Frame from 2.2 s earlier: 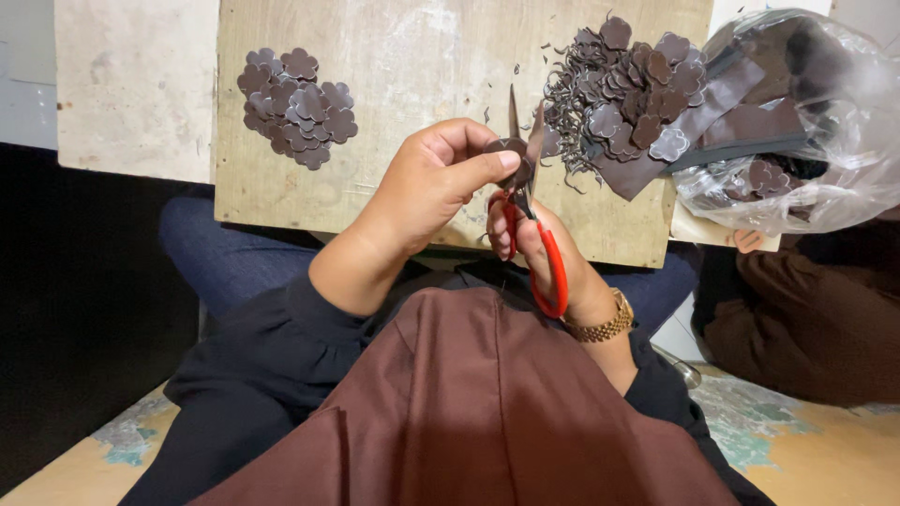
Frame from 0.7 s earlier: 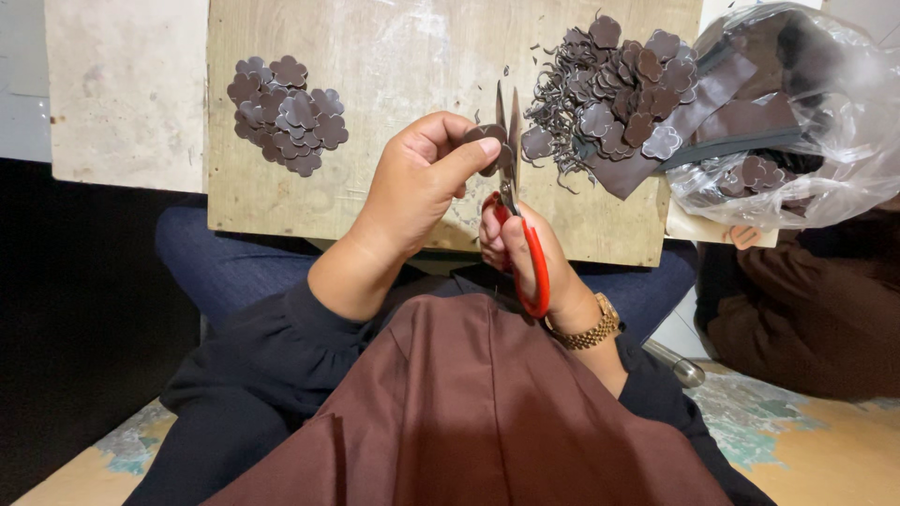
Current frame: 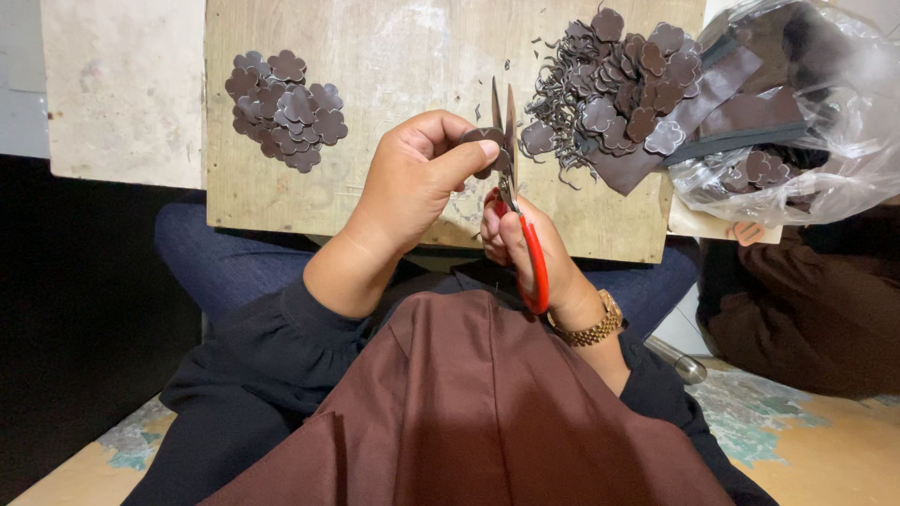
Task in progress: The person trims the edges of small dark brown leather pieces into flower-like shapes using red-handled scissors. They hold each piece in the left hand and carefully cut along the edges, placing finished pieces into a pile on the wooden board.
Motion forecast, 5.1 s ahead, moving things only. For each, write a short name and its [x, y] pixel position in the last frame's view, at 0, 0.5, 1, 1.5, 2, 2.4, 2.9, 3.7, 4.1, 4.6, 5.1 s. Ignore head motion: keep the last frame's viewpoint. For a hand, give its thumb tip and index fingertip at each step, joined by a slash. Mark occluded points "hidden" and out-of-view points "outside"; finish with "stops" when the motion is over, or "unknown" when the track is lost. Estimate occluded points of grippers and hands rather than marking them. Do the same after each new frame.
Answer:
brown leather flower piece: [485, 149] [478, 143] [492, 141] [493, 140] [481, 142] [472, 144] [474, 144] [468, 130] stops
left hand: [488, 148]/[484, 149] [473, 131]/[481, 132] [488, 132]/[491, 135] [486, 130]/[492, 137] [477, 129]/[483, 134] [482, 139]/[488, 119] [484, 138]/[486, 121] [470, 136]/[470, 131] [472, 139]/[471, 130] [472, 138]/[469, 129] [473, 140]/[458, 106]

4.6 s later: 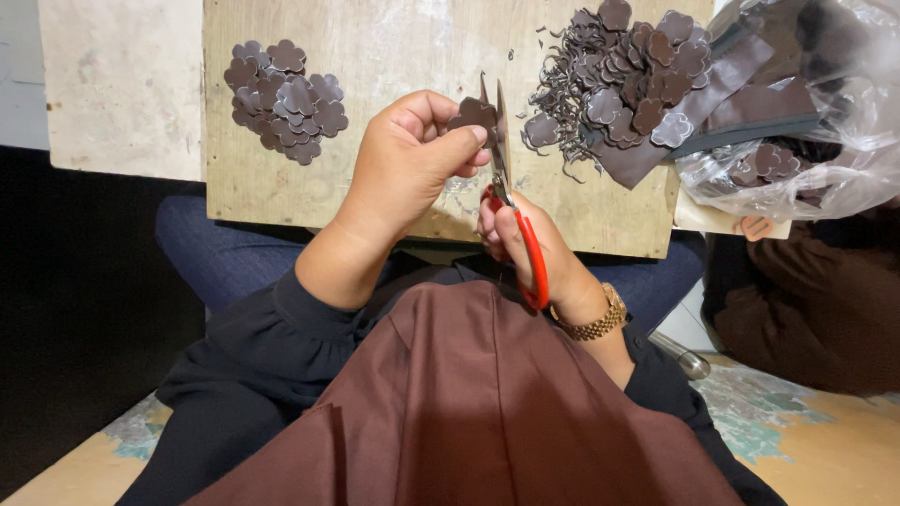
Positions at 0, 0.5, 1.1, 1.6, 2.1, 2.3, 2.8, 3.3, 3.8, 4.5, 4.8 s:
red-handled scissors: [502, 190] [497, 196] [501, 193] [499, 196] [500, 197] [499, 197] [496, 200] [498, 200] [502, 203] stops
brown leather flower piece: [475, 121] [470, 123] [474, 120] [471, 123] [475, 133] [475, 133] [476, 137] [476, 138] [482, 146] [488, 154] [492, 157]
left hand: [476, 130]/[472, 121] [476, 132]/[461, 97] [476, 131]/[454, 94] [469, 132]/[448, 99] [475, 141]/[451, 107] [474, 140]/[447, 111] [474, 145]/[451, 116] [472, 142]/[456, 121] [480, 152]/[468, 138] [484, 156]/[473, 150] [489, 163]/[485, 154]
right hand: [503, 210]/[488, 232] [503, 222]/[478, 233] [502, 215]/[488, 234] [505, 220]/[487, 237] [509, 221]/[487, 237] [509, 221]/[488, 238] [504, 227]/[478, 233] [507, 222]/[476, 231] [509, 229]/[473, 220] [515, 241]/[476, 238] [521, 230]/[476, 216]

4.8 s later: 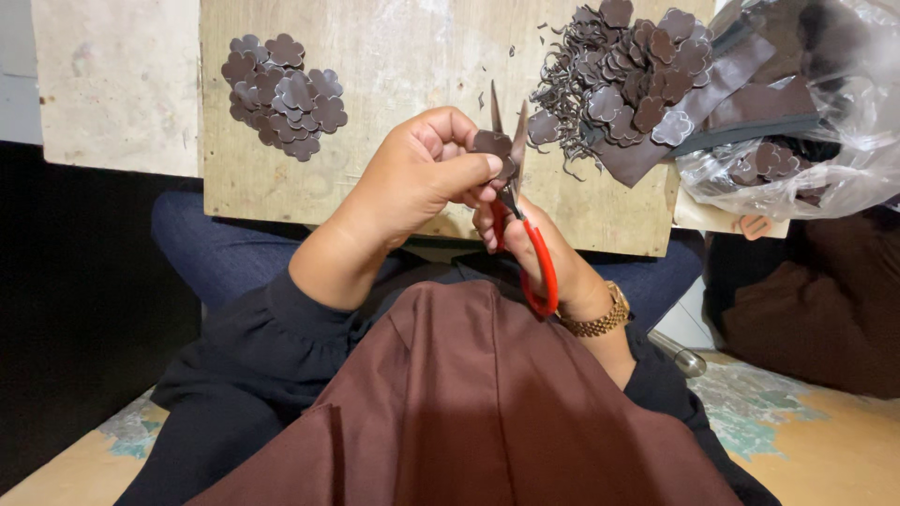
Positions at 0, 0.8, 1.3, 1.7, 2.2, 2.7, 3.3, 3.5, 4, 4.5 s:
brown leather flower piece: [492, 155] [499, 153] [505, 157] [506, 152] [498, 146] [484, 142] [477, 142] [477, 143] [470, 141] [466, 135]
left hand: [490, 160]/[485, 152] [495, 157]/[495, 151] [500, 164]/[489, 166] [508, 162]/[493, 168] [495, 147]/[499, 143] [484, 135]/[483, 137] [479, 141]/[470, 152] [480, 143]/[475, 153] [473, 141]/[471, 144] [472, 141]/[468, 148]
right hand: [521, 228]/[476, 213] [519, 222]/[480, 228] [527, 216]/[487, 225] [516, 207]/[491, 220] [519, 210]/[495, 221] [513, 209]/[500, 232] [508, 216]/[482, 225] [507, 212]/[483, 227] [507, 216]/[486, 225] [502, 222]/[474, 226]

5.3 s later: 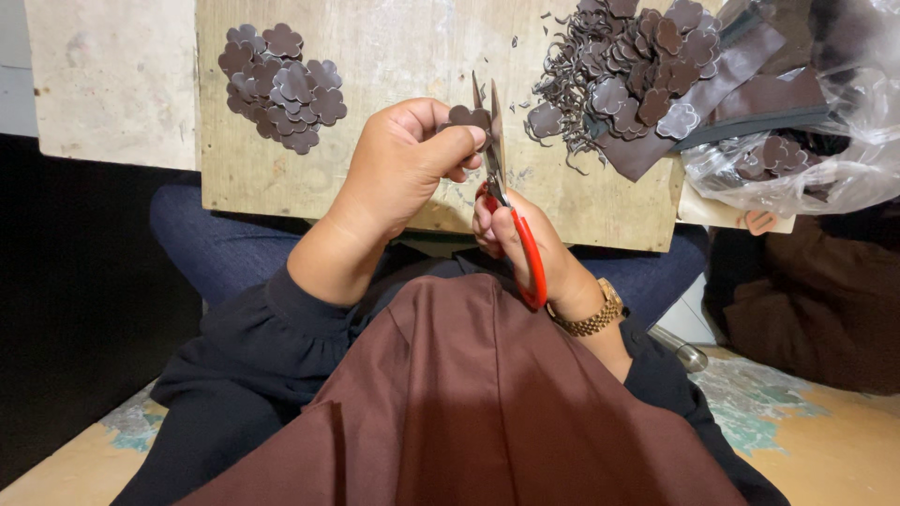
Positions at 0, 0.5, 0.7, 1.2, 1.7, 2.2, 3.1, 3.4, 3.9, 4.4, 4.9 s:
brown leather flower piece: [468, 128] [471, 130] [468, 129] [469, 132] [465, 126] [462, 134] [465, 143] [464, 140] [470, 144] [472, 142] [488, 146]
left hand: [475, 133]/[472, 139] [477, 137]/[475, 141] [474, 135]/[475, 138] [475, 136]/[470, 146] [469, 132]/[471, 138] [469, 139]/[467, 149] [471, 151]/[464, 160] [471, 146]/[464, 155] [476, 152]/[472, 157] [475, 147]/[470, 155] [491, 153]/[485, 163]
right hand: [502, 211]/[483, 228] [503, 212]/[475, 217] [503, 211]/[476, 219] [501, 215]/[473, 219] [503, 210]/[483, 227] [505, 223]/[471, 217] [501, 229]/[474, 230] [503, 217]/[483, 233] [507, 230]/[466, 216] [505, 224]/[471, 217] [517, 226]/[473, 217]

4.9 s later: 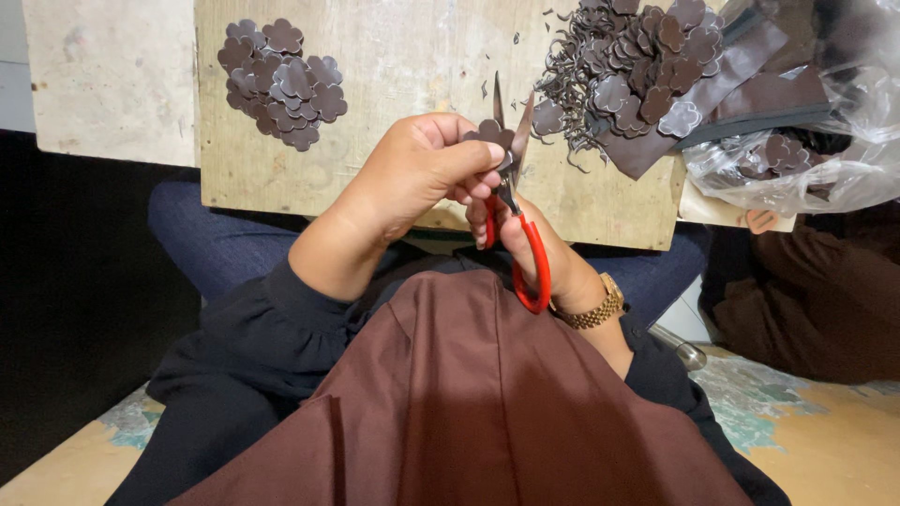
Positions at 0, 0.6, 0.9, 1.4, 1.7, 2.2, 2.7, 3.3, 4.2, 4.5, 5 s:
red-handled scissors: [506, 194] [506, 192] [506, 194] [508, 188] [511, 183] [503, 183] [499, 189] [493, 193] [516, 173] [541, 155] [579, 144]
brown leather flower piece: [488, 143] [488, 150] [490, 151] [500, 150] [502, 145] [489, 148] [471, 148] [459, 152] [462, 143] [467, 135] [462, 118]
left hand: [492, 150]/[485, 160] [492, 155]/[490, 162] [487, 142]/[487, 143] [493, 145]/[491, 141] [496, 139]/[496, 137] [483, 139]/[481, 135] [474, 131]/[478, 137] [466, 142]/[462, 154] [458, 133]/[474, 127] [456, 131]/[478, 86] [466, 108]/[456, 56]
right hand: [517, 224]/[473, 215] [517, 216]/[473, 221] [520, 227]/[472, 222] [514, 212]/[474, 201] [508, 204]/[481, 204] [506, 209]/[488, 224] [505, 214]/[476, 223] [506, 218]/[480, 228] [517, 195]/[503, 218] [527, 172]/[514, 187] [581, 132]/[545, 159]

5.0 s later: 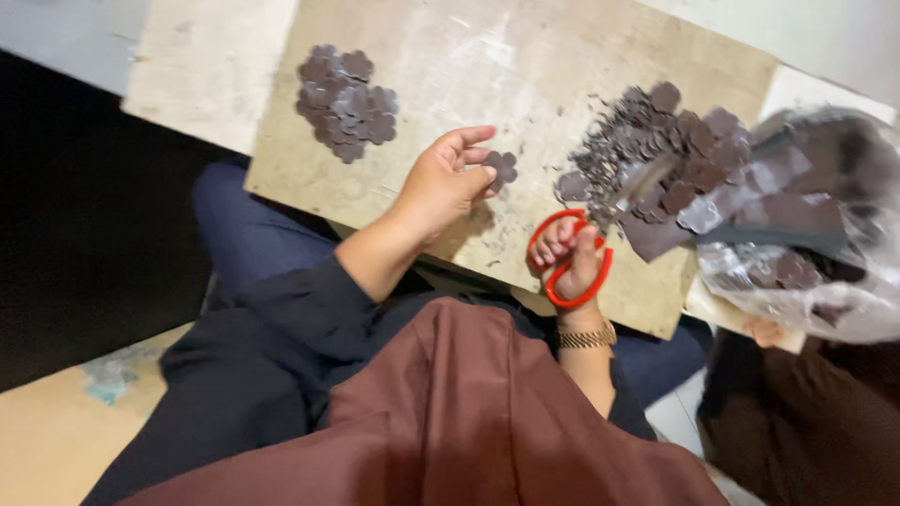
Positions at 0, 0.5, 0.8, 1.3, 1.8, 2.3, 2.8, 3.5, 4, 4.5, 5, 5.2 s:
red-handled scissors: [600, 218] [606, 217] [609, 220] [662, 254] [646, 248] [641, 239] [606, 183] [589, 162] [594, 163] [597, 165] [599, 166] [603, 169]
brown leather flower piece: [572, 186] [572, 186] [572, 186] [572, 186] [583, 178] [569, 173] [545, 81] [542, 94] [547, 127] [546, 132] [531, 138] [548, 151]
left hand: [503, 161]/[505, 116] [451, 159]/[366, 70] [518, 254]/[495, 144] [574, 207]/[580, 129] [575, 192]/[578, 164] [574, 170]/[573, 156] [555, 68]/[554, 53] [561, 70]/[561, 42] [552, 108]/[563, 93] [538, 114]/[543, 110] [531, 113]/[534, 102] [519, 120]/[517, 110]
right hand: [605, 207]/[566, 224] [596, 202]/[565, 218] [598, 202]/[566, 219] [653, 221]/[618, 236] [619, 213]/[601, 238] [616, 200]/[594, 223] [577, 146]/[561, 186] [558, 122]/[552, 157] [563, 120]/[553, 159] [564, 124]/[547, 164] [566, 125]/[555, 165] [569, 125]/[547, 157]

